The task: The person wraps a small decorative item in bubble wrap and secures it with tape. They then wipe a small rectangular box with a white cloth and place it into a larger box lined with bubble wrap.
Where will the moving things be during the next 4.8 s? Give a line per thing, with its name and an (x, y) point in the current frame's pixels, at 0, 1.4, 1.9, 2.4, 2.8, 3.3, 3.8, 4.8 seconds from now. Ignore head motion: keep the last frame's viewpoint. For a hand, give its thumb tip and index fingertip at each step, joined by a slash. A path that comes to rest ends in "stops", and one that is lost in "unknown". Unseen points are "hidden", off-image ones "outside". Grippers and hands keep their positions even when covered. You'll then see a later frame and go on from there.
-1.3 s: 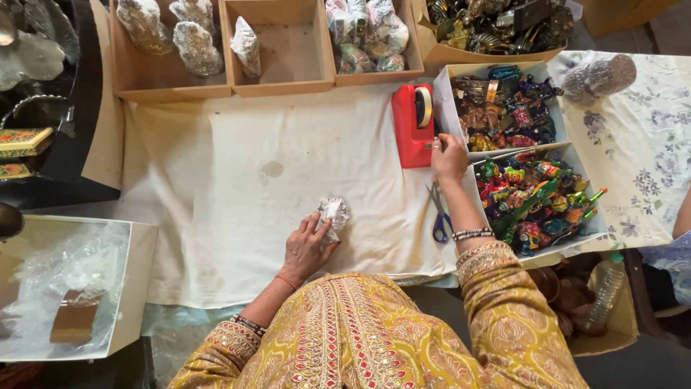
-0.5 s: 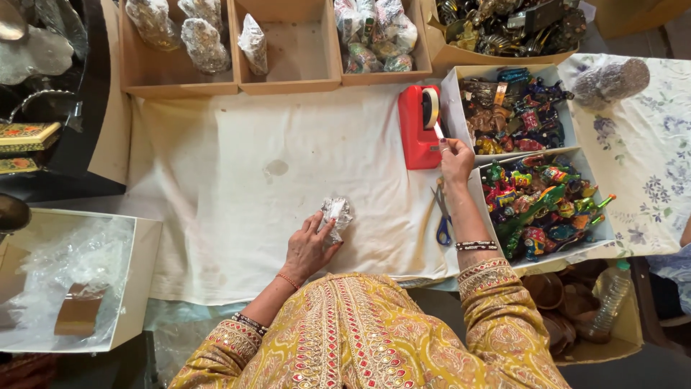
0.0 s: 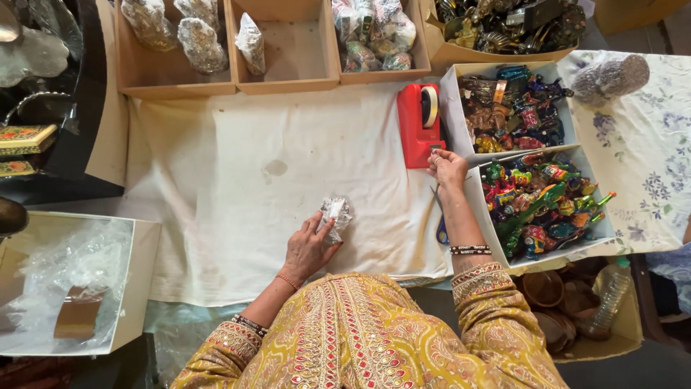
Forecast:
bubble-wrapped figurine: (336, 216) (336, 216) (332, 216) (330, 216) (331, 215) (316, 214) (310, 222) (200, 70)
strip of clear tape: (434, 155) (388, 194) (335, 215) hidden hidden hidden hidden hidden
left hand: (338, 244)/(331, 219) (339, 242)/(331, 223) (339, 241)/(328, 224) (338, 244)/(327, 221) (336, 243)/(326, 220) (300, 217)/(310, 217) (290, 229)/(299, 218) (199, 71)/(188, 56)
right hand: (433, 153)/(434, 151) (386, 193)/(382, 188) (332, 218)/(335, 220) (333, 222)/(342, 223) (335, 224)/(350, 222) (346, 206)/(344, 196) (326, 204)/(323, 204) (327, 209)/(330, 188)

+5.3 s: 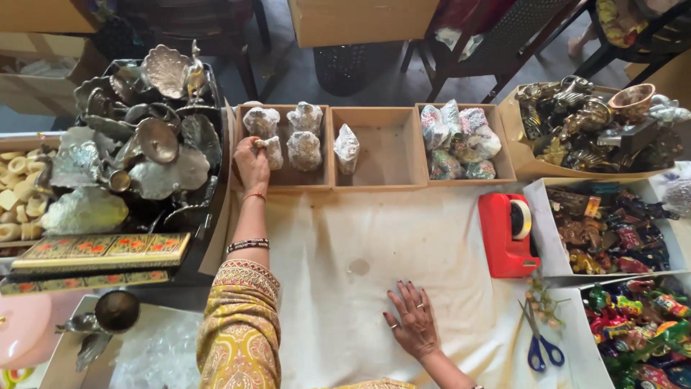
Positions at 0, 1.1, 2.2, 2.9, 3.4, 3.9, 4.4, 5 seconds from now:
bubble-wrapped figurine: (271, 152) (256, 153) stops
small dark rectangular plaque with copper base: (592, 209) (592, 209) (592, 209) (566, 191) (587, 194) (426, 277) (384, 290) (384, 290)
left hand: (262, 145)/(258, 139) (335, 288)/(329, 265) (341, 313)/(328, 291) (350, 325)/(336, 304) (352, 326)/(339, 306) (350, 324)/(336, 304) (339, 359)/(333, 335) (317, 335)/(302, 313)
right hand: (387, 313)/(391, 291) (383, 305)/(388, 286) (544, 279)/(539, 272) (557, 194)/(571, 181) (570, 193)/(580, 190) (440, 269)/(437, 267) (408, 315)/(406, 298) (458, 339)/(462, 321)

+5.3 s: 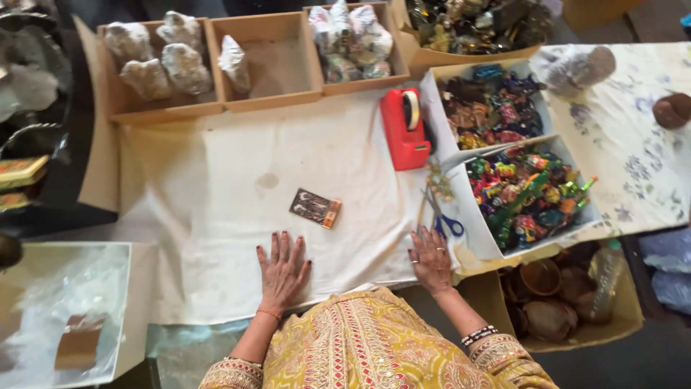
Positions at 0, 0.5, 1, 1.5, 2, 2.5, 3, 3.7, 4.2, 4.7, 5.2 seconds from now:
small dark rectangular plaque with copper base: (315, 209) (315, 209) (315, 209) (315, 209) (315, 209) (315, 209) (315, 209) (315, 209) (315, 209) (315, 209) (302, 219)
left hand: (308, 263)/(300, 237) (306, 264)/(297, 241) (299, 288)/(284, 268) (348, 334)/(337, 313) (345, 349)/(342, 348) (319, 336)/(330, 325) (286, 271)/(273, 250) (274, 251)/(257, 234) (268, 257)/(250, 239) (269, 260)/(251, 243) (186, 264)/(161, 248)
right hand: (411, 251)/(414, 233) (376, 249)/(376, 229) (344, 247)/(336, 229) (350, 240)/(339, 224) (369, 251)/(361, 231) (383, 259)/(379, 237) (383, 261)/(384, 235) (473, 205)/(487, 179) (463, 188)/(478, 162) (315, 249)/(299, 228) (318, 240)/(310, 221)

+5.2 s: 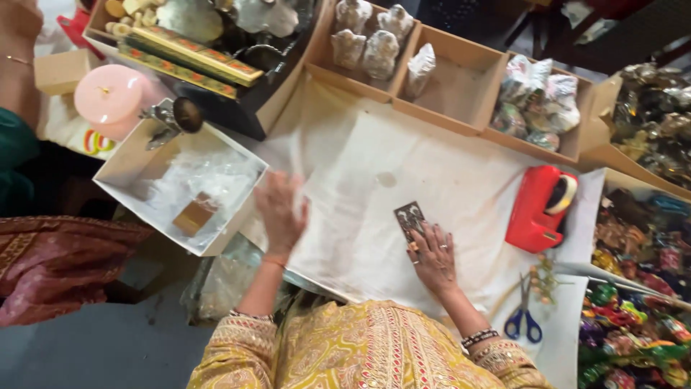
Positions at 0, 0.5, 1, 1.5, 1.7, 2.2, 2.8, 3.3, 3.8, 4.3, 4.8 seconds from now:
small dark rectangular plaque with copper base: (412, 225) (414, 226) (412, 225) (415, 224) (408, 218) (423, 226) (437, 226) stops
slim black stapler: (613, 235) (613, 235) (613, 235) (613, 235) (613, 235) (613, 235) (613, 235) (613, 235) (608, 250) (502, 246) (474, 247)
brown packing tape roll: (195, 214) (194, 217) (206, 225) stops
left hand: (304, 201)/(297, 177) (243, 178)/(245, 176) (255, 178)/(252, 172) (376, 240)/(381, 216) (396, 258)/(401, 233) (388, 239)/(391, 230) (398, 238)/(398, 225) stops
right hand: (409, 251)/(413, 230) (412, 251)/(418, 230) (413, 251)/(418, 230) (394, 248)/(407, 229) (412, 249)/(420, 234) (490, 297)/(506, 286) (521, 322)/(536, 314) (571, 264)/(576, 252) (573, 263)/(583, 261) (590, 267)/(600, 265) (608, 259)/(609, 255)

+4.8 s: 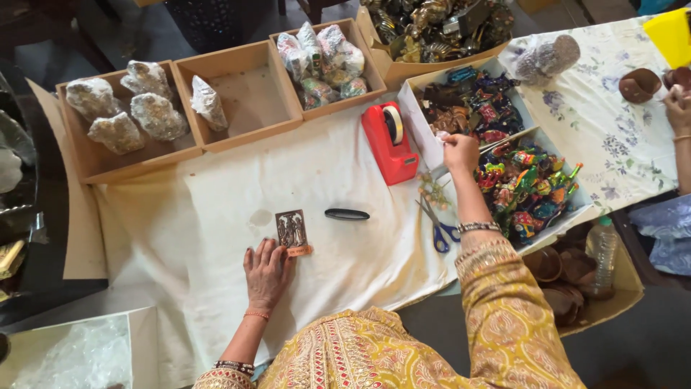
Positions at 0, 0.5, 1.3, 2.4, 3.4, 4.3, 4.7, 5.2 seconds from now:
small dark rectangular plaque with copper base: (293, 232) (287, 241) (287, 241) (287, 241) (272, 265) (237, 274) (234, 275) (234, 285)
white wiping cloth: (442, 137) (319, 219) (276, 235) (330, 258) (344, 239) (255, 256) (258, 256) (257, 245)
slim black stapler: (347, 214) (347, 214) (446, 131) hidden hidden hidden hidden hidden
left hand: (289, 257)/(281, 247) (294, 241)/(307, 226) (262, 256)/(261, 262) (326, 260)/(332, 252) (291, 265)/(267, 261) (287, 277)/(248, 265) stops
right hand: (444, 143)/(443, 140) (318, 252)/(310, 244) (441, 145)/(457, 135) (335, 251)/(334, 239) (349, 250)/(344, 240) (272, 269)/(253, 265) (276, 267)/(257, 263) (279, 249)/(255, 246)

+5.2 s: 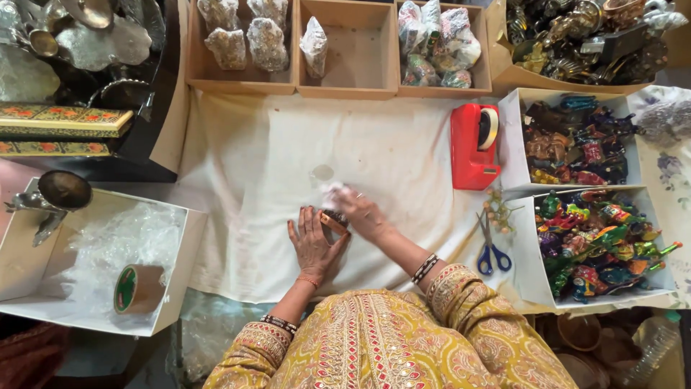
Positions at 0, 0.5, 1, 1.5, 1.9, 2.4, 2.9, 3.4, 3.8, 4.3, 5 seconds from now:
small dark rectangular plaque with copper base: (337, 213) (341, 211) (341, 210) (342, 206) (343, 205) (342, 205) (340, 212) (340, 209) (348, 209) (351, 218) (341, 223)
white wiping cloth: (335, 196) (359, 188) (346, 184) (348, 210) (344, 204) (341, 206) (346, 198) (362, 201) (392, 196) (387, 191) (338, 208)
left hand: (348, 236)/(318, 210) (350, 235)/(318, 210) (350, 236)/(319, 210) (350, 236)/(319, 210) (349, 235)/(320, 211) (350, 235)/(318, 210) (349, 235)/(319, 210) (348, 235)/(319, 208) (343, 221)/(328, 208) (347, 242)/(322, 209) (347, 243)/(322, 212)
right hand: (352, 206)/(333, 195) (378, 204)/(360, 190) (360, 195)/(347, 181) (356, 222)/(339, 213) (350, 217)/(333, 207) (352, 215)/(333, 213) (369, 210)/(346, 201) (382, 216)/(362, 206) (401, 211)/(390, 199) (392, 201)/(385, 190) (356, 222)/(341, 208)

